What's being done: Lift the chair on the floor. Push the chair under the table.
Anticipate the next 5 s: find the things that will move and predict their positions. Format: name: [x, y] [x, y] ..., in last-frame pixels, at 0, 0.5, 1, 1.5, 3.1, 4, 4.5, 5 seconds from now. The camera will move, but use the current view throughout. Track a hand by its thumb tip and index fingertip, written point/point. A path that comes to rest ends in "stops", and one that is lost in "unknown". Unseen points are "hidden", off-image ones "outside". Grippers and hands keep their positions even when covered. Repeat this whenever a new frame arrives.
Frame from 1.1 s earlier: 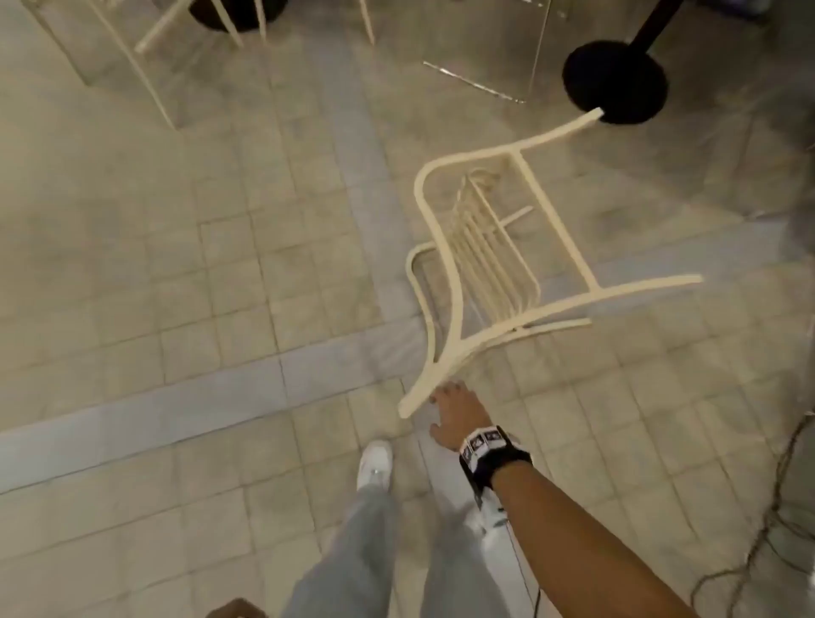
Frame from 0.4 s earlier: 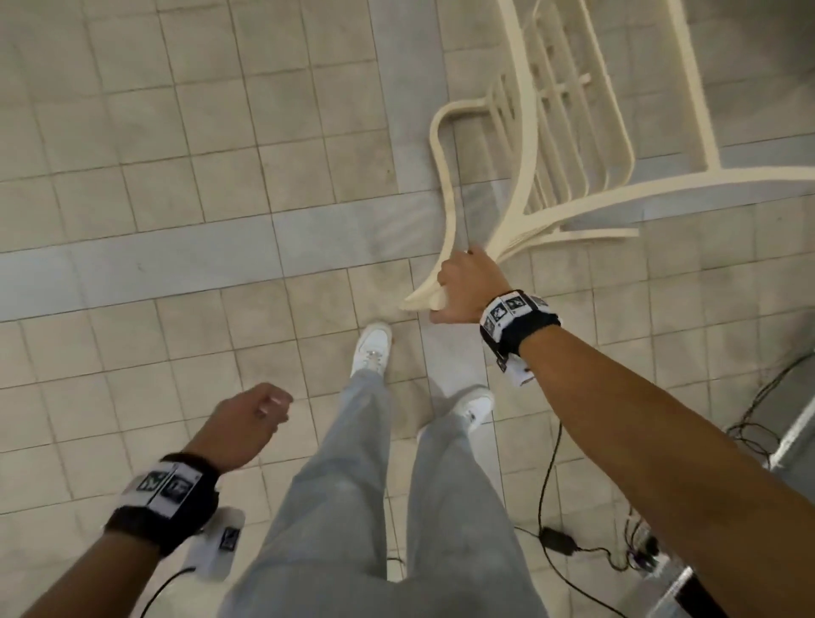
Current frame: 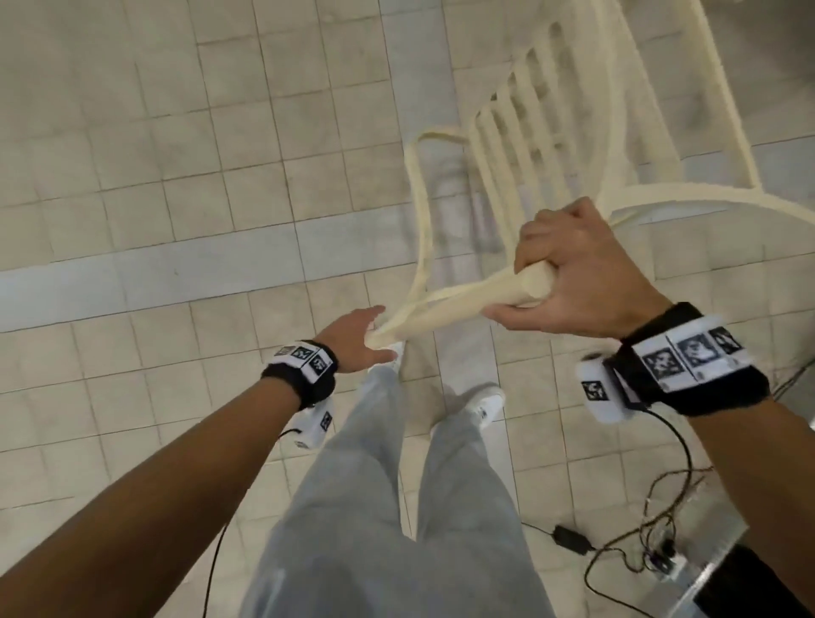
cream slatted armchair: [541, 185] [652, 218] [727, 275] [731, 243] outside outside outside outside
left hand: [397, 354]/[385, 310] [428, 266]/[449, 250] [596, 311]/[593, 303] [610, 275]/[609, 270] outside/[813, 89] outside outside outside
right hand: [486, 312]/[524, 289] [810, 364]/outside outside outside [759, 433]/[749, 443] outside outside outside

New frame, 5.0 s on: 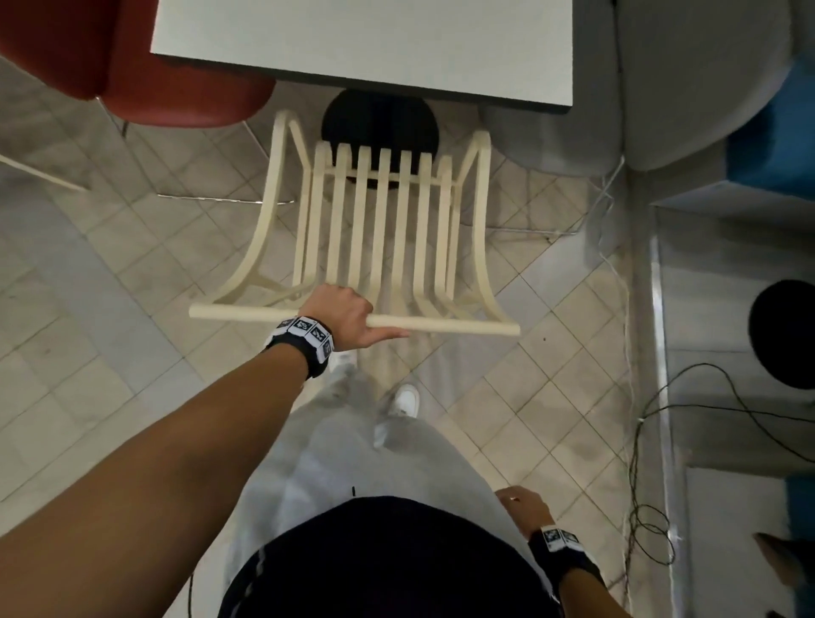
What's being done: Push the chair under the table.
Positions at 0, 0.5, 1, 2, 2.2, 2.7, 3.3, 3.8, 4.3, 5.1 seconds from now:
cream slatted armchair: [374, 234] [353, 158] [345, 150] [340, 164] [335, 173] [355, 190] [371, 190] [374, 165] [368, 168] [364, 163]
left hand: [406, 337]/[349, 335] [375, 257]/[324, 254] [368, 231]/[324, 231] [244, 219]/[223, 208] [239, 228]/[222, 225] [288, 268]/[258, 270] [355, 271]/[328, 268] [350, 240]/[319, 235] [319, 243]/[294, 241] [328, 235]/[299, 237]
right hand: [506, 504]/[497, 505] [474, 454]/[467, 455] [490, 408]/[480, 407] [407, 242]/[445, 255] [409, 258]/[445, 269] [457, 269]/[482, 267] [418, 271]/[442, 265] [419, 239]/[442, 236] [410, 244]/[433, 240] [415, 236]/[435, 236]

